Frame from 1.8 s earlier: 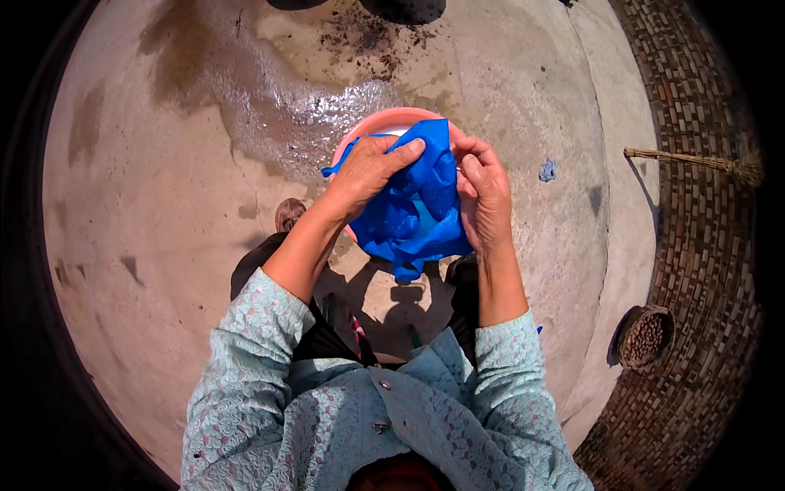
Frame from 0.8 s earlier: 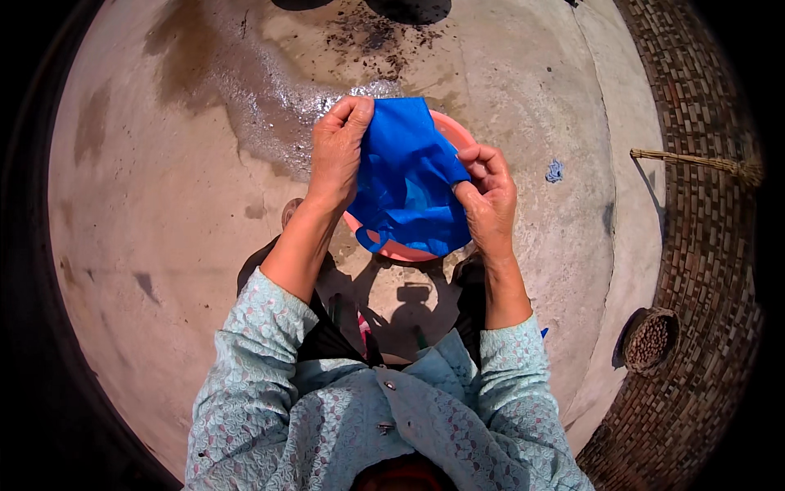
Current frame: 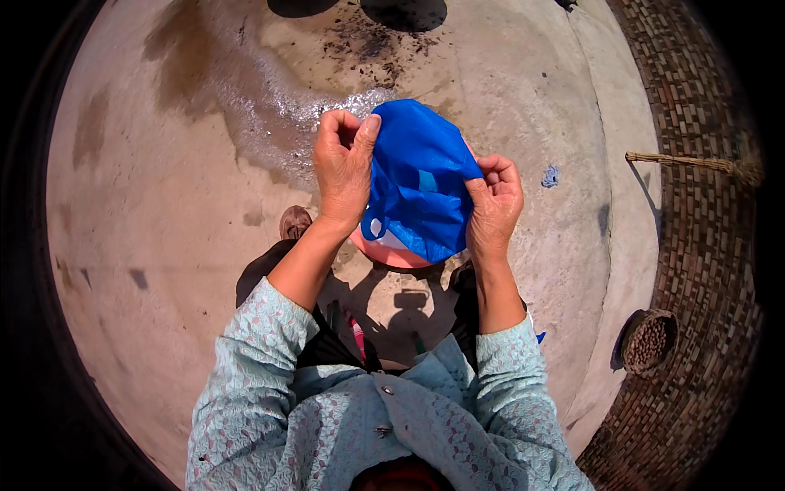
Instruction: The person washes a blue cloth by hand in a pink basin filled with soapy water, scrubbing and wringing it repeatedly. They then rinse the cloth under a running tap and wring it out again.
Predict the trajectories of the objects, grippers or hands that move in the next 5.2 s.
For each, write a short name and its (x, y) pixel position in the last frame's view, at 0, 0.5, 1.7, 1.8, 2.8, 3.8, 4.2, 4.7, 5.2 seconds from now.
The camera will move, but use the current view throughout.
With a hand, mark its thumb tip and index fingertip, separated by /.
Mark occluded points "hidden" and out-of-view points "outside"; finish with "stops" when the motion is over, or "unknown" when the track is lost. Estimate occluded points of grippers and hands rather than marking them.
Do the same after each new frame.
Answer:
blue cloth bag: (420, 182) (424, 191) (477, 143) (480, 146) (439, 183) (392, 182) (396, 175) (398, 162) (414, 161)
left hand: (374, 120)/(363, 124) (412, 167)/(416, 148) (410, 206)/(423, 208) (408, 210)/(418, 215) (406, 157)/(416, 143) (380, 121)/(400, 127) (374, 116)/(395, 121) (358, 105)/(355, 107) (366, 109)/(341, 108)
right hand: (467, 170)/(480, 158) (456, 176)/(469, 152) (565, 168)/(549, 139) (569, 171)/(553, 141) (539, 153)/(517, 142) (402, 193)/(428, 163) (425, 187)/(430, 170) (471, 165)/(480, 162) (470, 165)/(486, 163)

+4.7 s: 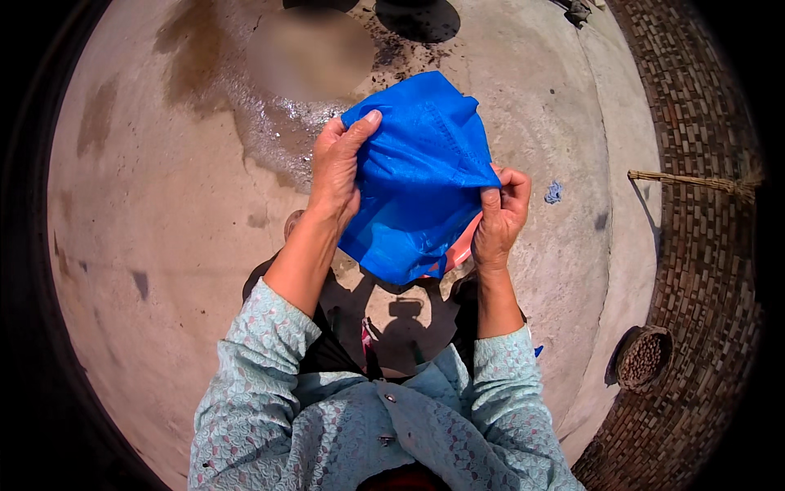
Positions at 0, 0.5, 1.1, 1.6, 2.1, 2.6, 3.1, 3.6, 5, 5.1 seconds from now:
blue cloth bag: (415, 174) (430, 174) (434, 184) (406, 181) (408, 191) (426, 221) (410, 212) (404, 200) (441, 168) (440, 164)
left hand: (379, 115)/(374, 117) (386, 119)/(359, 116) (409, 157)/(408, 138) (395, 129)/(390, 118) (402, 137)/(401, 114) (446, 200)/(445, 180) (418, 176)/(420, 166) (392, 150)/(396, 142) (426, 178)/(427, 168) (424, 179)/(427, 173)
right hand: (485, 181)/(493, 178) (485, 181)/(499, 180) (463, 190)/(484, 179) (436, 207)/(455, 176) (463, 181)/(456, 184) (472, 174)/(463, 180) (442, 187)/(454, 158) (466, 188)/(462, 181) (489, 175)/(508, 171) (491, 178)/(489, 176)

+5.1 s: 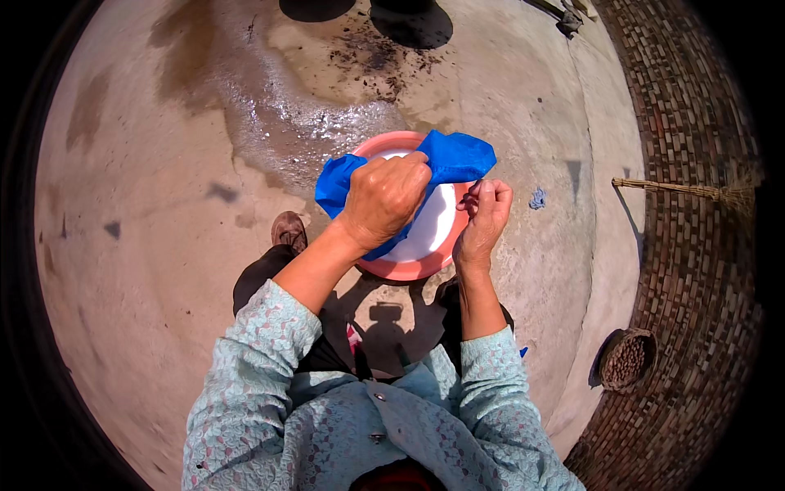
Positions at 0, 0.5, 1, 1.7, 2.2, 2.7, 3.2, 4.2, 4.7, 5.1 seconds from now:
blue cloth bag: (432, 169) (433, 167) (454, 161) (463, 164) (471, 164) (453, 178) (439, 164) (406, 156) (425, 177) (447, 204)
left hand: (415, 183)/(419, 177) (436, 201)/(435, 195) (387, 173)/(375, 146) (411, 227)/(383, 225) (433, 197)/(422, 190) (390, 125)/(390, 130) (378, 128)/(370, 105) (419, 170)/(412, 126) (435, 198)/(440, 148) (380, 161)/(364, 122)
right hand: (480, 184)/(478, 181) (456, 186)/(451, 172) (518, 177)/(499, 150) (543, 190)/(527, 161) (555, 199)/(545, 171) (565, 213)/(552, 199) (553, 204)/(542, 210) (525, 194)/(506, 183) (452, 202)/(467, 176) (531, 196)/(513, 175)

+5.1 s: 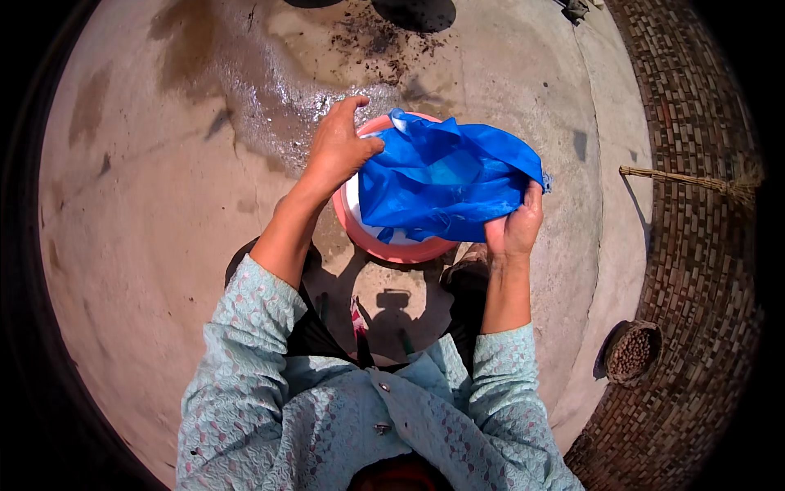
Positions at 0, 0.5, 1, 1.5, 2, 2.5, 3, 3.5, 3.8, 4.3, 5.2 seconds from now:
blue cloth bag: (448, 182) (483, 192) (464, 167) (458, 174) (481, 176) (500, 208) (477, 178) (437, 155) (444, 157) (440, 169) (440, 159)
left hand: (378, 139)/(362, 100) (410, 137)/(408, 141) (373, 94)/(382, 106) (350, 127)/(351, 116) (397, 169)/(406, 132) (418, 255)/(426, 243) (388, 146)/(389, 137) (351, 107)/(353, 108) (371, 116)/(375, 104) (333, 120)/(340, 101) (342, 112)/(356, 105)
right hand: (535, 174)/(516, 153) (575, 202)/(551, 170) (582, 195)/(567, 166) (577, 196)/(583, 183) (585, 197)/(576, 177) (591, 203)/(580, 181) (579, 199)/(570, 182) (567, 186)/(559, 178) (571, 194)/(567, 181) (560, 190)/(567, 175) (567, 191)/(571, 186)

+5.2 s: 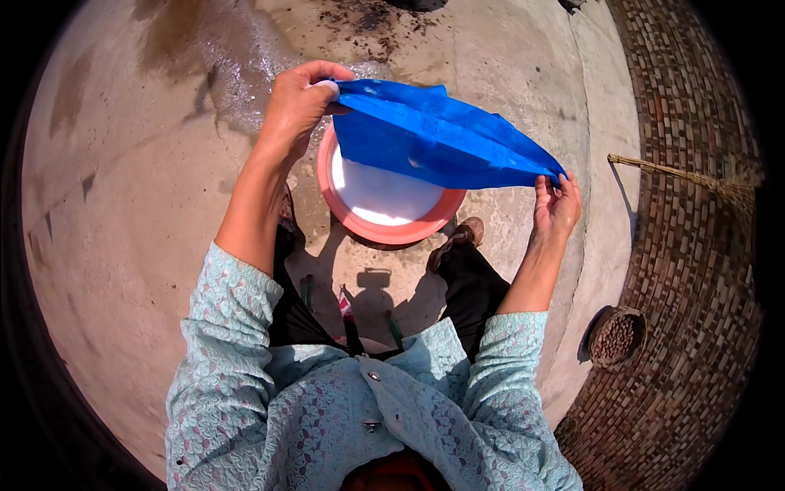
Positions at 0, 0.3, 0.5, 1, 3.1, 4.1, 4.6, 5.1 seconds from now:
blue cloth bag: (435, 137) (438, 140) (438, 139) (445, 146) (494, 181) (455, 180) (397, 176) (405, 172)
left hand: (335, 86)/(349, 79) (343, 85)/(357, 81) (349, 86)/(362, 82) (428, 161)/(444, 150) (419, 180)/(408, 142) (412, 100)/(397, 123) (373, 92)/(366, 83) (377, 125)/(358, 99)
right hand: (561, 176)/(565, 171) (559, 176)/(562, 169) (558, 175)/(560, 168) (495, 157)/(442, 164) (561, 209)/(545, 177) (574, 173)/(553, 157) (527, 165)/(545, 161) (513, 176)/(531, 188)

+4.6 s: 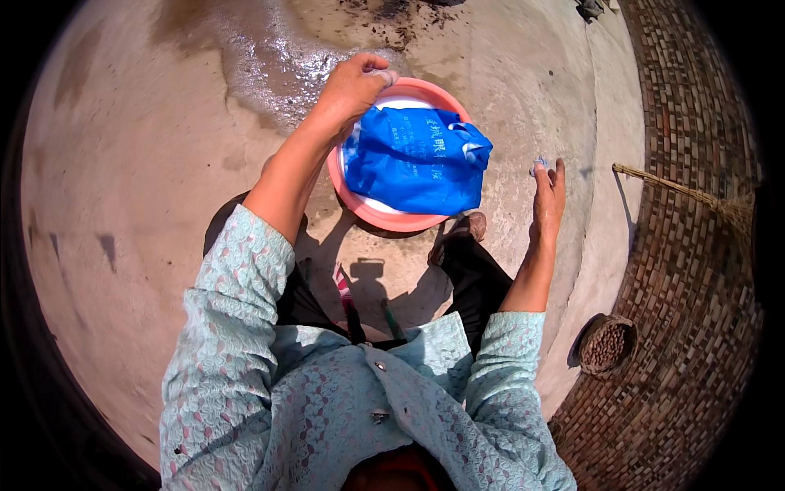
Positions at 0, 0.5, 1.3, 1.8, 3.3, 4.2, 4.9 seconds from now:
blue cloth bag: (415, 160) (423, 156) (403, 160) (408, 167) (407, 173) (385, 164) (437, 159)
left hand: (399, 73)/(391, 64) (397, 108)/(379, 81) (387, 189)/(397, 142) (386, 178)/(394, 153) (392, 139)/(408, 149) (386, 170)/(370, 171) (424, 164)/(428, 159)
right hand: (541, 162)/(557, 161) (525, 173)/(540, 187) (396, 165)/(423, 139) (395, 167)/(408, 150) (402, 164)/(408, 160) (400, 186)/(410, 175) (432, 154)/(441, 143)

